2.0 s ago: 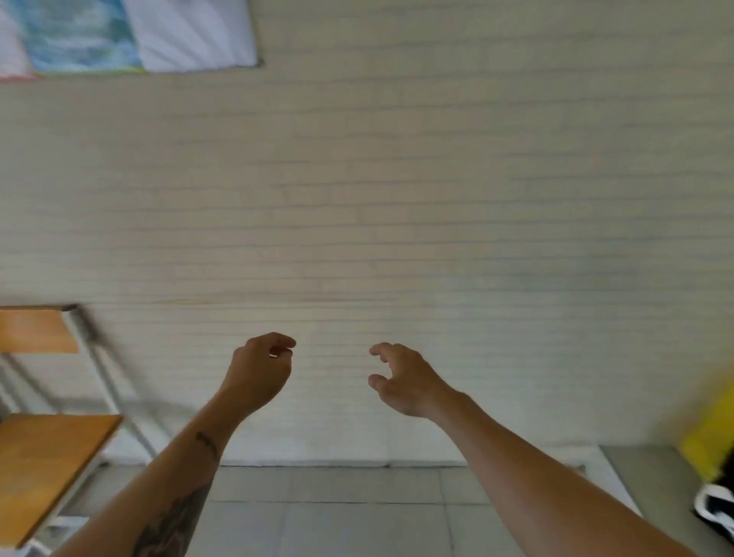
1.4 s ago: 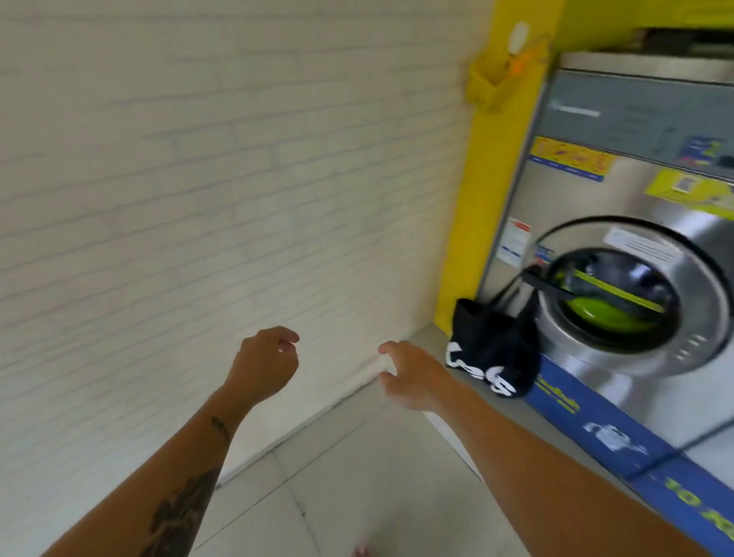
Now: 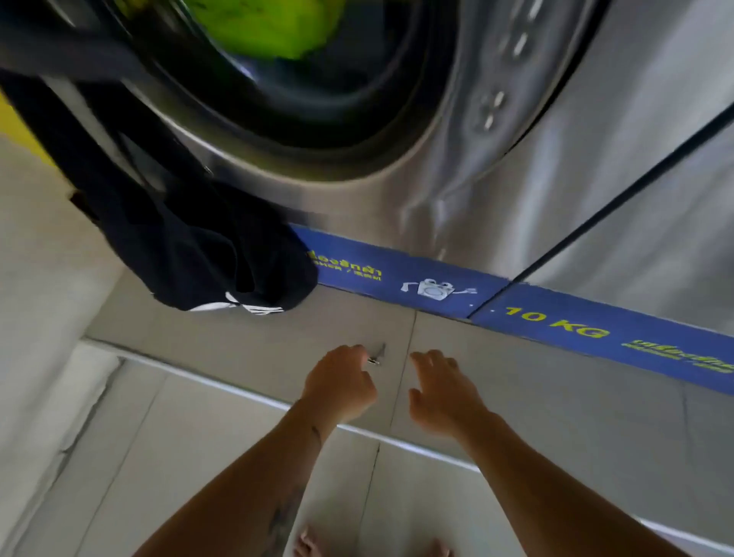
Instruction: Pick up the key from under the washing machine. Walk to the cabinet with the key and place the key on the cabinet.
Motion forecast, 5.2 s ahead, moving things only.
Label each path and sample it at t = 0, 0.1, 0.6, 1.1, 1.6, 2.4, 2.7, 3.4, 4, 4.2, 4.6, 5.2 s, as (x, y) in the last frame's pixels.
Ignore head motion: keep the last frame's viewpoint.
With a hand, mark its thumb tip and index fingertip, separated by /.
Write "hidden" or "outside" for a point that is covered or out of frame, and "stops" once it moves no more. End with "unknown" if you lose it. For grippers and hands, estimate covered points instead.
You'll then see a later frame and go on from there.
small metal keys: (377, 356) (377, 356) (389, 356) (348, 355) hidden hidden hidden hidden hidden hidden hidden hidden
left hand: (363, 373)/(368, 359) (377, 368)/(375, 351) (383, 367)/(381, 357) (345, 361)/(346, 364) unknown
right hand: (413, 387)/(414, 351) (410, 383)/(414, 349) (413, 386)/(419, 354) (408, 394)/(409, 361) outside/(333, 370) unknown

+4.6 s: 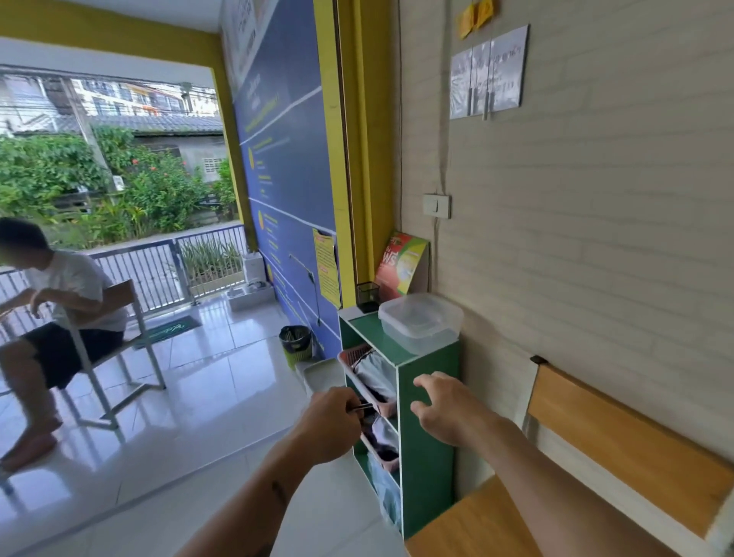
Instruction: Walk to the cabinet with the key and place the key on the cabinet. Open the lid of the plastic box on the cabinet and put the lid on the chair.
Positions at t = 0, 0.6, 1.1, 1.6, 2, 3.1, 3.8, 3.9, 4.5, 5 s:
small metal keys: (360, 407) (373, 313) (370, 304) (380, 321) (378, 320) hidden hidden hidden (372, 320) (372, 320)
clear plastic lid: (421, 314) (421, 314) (421, 314) (421, 314) (421, 314) (413, 309) (406, 297) (407, 299) (416, 309) (413, 306)
left hand: (346, 406)/(358, 412) (367, 314)/(375, 317) (365, 303)/(373, 305) (371, 321)/(379, 320) (372, 315)/(381, 312) (377, 319)/(389, 310) (379, 319)/(392, 311) (379, 318)/(392, 310) (399, 304)/(405, 293) (399, 305)/(406, 295)
right hand: (413, 394)/(417, 374) (405, 302)/(413, 291) (384, 308)/(396, 304) (381, 319)/(394, 305) (380, 315)/(393, 303) (379, 312)/(394, 303) (379, 299)/(392, 296) (378, 300)/(393, 297) (423, 312)/(446, 307) (417, 307)/(443, 302)

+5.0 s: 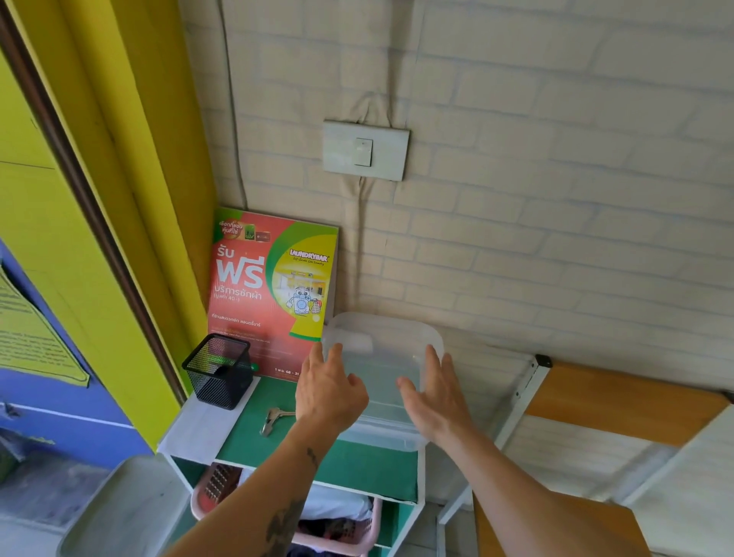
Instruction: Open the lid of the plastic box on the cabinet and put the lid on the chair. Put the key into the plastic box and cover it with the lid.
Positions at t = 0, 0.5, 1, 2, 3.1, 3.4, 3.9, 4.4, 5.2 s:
small metal keys: (274, 419) (274, 419) (274, 419) (274, 419) (274, 419) (274, 419) (283, 416) (292, 412) (302, 359)
clear plastic lid: (382, 370) (418, 354) (562, 436) outside outside stops
left hand: (350, 379)/(337, 346) (389, 373)/(372, 336) (548, 448)/(519, 396) outside/(514, 555) (562, 526)/(568, 507) (489, 490)/(500, 471) (298, 416)/(314, 394) (273, 437)/(292, 403) (294, 362)/(310, 354)
right hand: (401, 373)/(432, 340) (454, 367)/(475, 335) (625, 470)/(640, 429) outside (623, 533)/(601, 495) (557, 491)/(539, 445) (378, 437)/(381, 393) (367, 437)/(369, 435) (372, 434)/(366, 432)

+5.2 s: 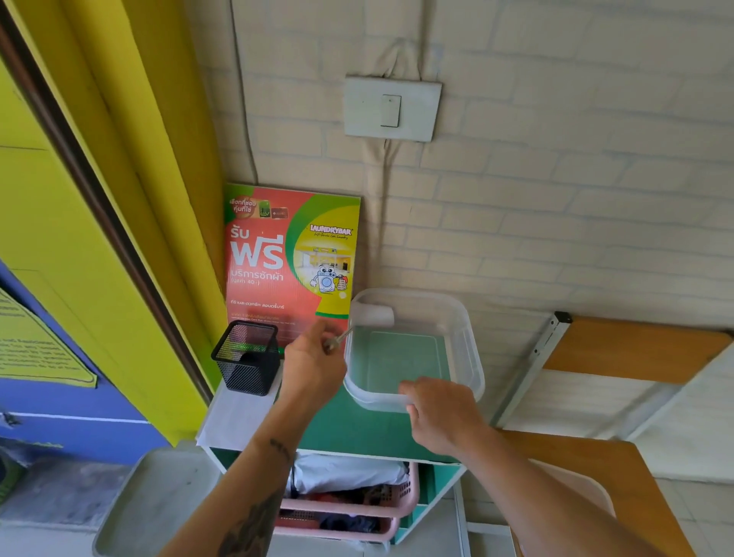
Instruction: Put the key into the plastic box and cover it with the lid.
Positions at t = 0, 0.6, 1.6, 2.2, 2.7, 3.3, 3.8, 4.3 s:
small metal keys: (337, 339) (396, 386) (409, 376) (409, 376) (409, 376) (409, 376) (409, 376) hidden
clear plastic lid: (568, 500) (568, 500) (568, 500) (568, 500) (571, 520) (625, 474) (583, 362) (424, 338)
left hand: (331, 342)/(346, 333) (386, 362)/(396, 339) (540, 392)/(552, 385) (598, 528)/(575, 487) (562, 540)/(538, 496) (586, 464)/(576, 431) (542, 357)/(528, 323) (379, 331)/(373, 307)
right hand: (415, 404)/(408, 404) (416, 408)/(409, 401) (618, 437)/(611, 402) (629, 556)/(627, 515) (586, 548)/(592, 516) (664, 492)/(654, 467) (618, 370)/(614, 342) (453, 337)/(456, 313)

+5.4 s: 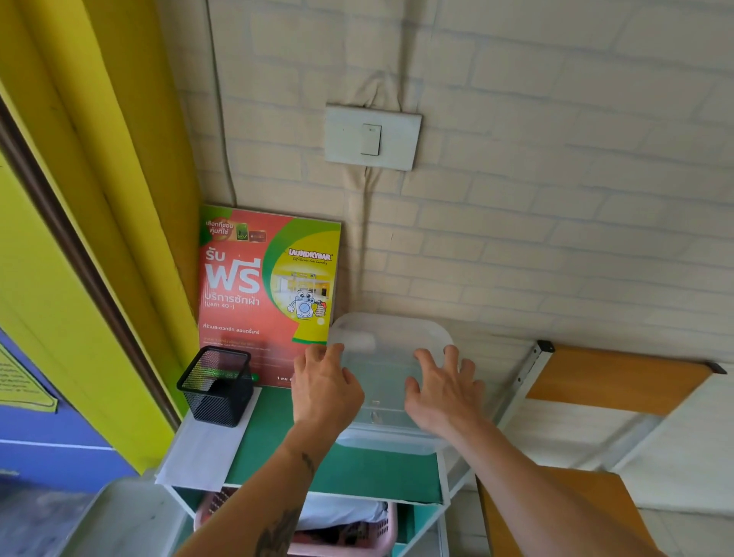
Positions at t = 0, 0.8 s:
left hand: (342, 371)/(340, 346) (383, 362)/(375, 327)
right hand: (409, 373)/(418, 349) (401, 366)/(421, 330)

